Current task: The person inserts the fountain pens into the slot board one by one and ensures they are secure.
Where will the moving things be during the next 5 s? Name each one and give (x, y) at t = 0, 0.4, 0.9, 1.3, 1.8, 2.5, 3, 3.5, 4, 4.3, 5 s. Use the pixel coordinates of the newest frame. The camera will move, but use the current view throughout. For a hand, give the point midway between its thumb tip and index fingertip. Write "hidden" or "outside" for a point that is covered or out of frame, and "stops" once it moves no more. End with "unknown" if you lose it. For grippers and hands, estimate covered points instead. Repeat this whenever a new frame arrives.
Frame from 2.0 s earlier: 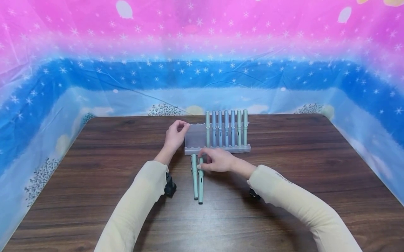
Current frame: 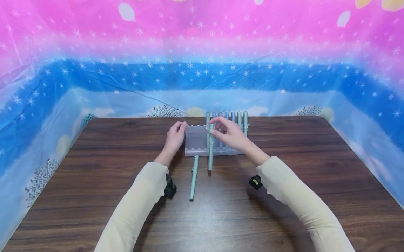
pale green fountain pen: (211, 146) (211, 136) (209, 128) (206, 131) (203, 133) stops
right hand: (206, 127) (207, 117) (207, 111) (202, 116) (198, 119) (199, 119) (198, 118) (199, 118) (200, 143) (196, 153) (193, 158)

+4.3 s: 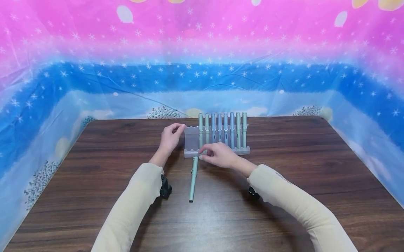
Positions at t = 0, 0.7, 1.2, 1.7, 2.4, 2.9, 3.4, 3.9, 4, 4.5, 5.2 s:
pale green fountain pen: (194, 179) (193, 180) (188, 182) (191, 183) (210, 179) (209, 158) (207, 140) (203, 129) (203, 129) (198, 131) (195, 134)
right hand: (196, 154) (192, 159) (193, 161) (191, 163) (197, 156) (202, 135) (203, 121) (201, 112) (200, 112) (195, 116) (191, 120)

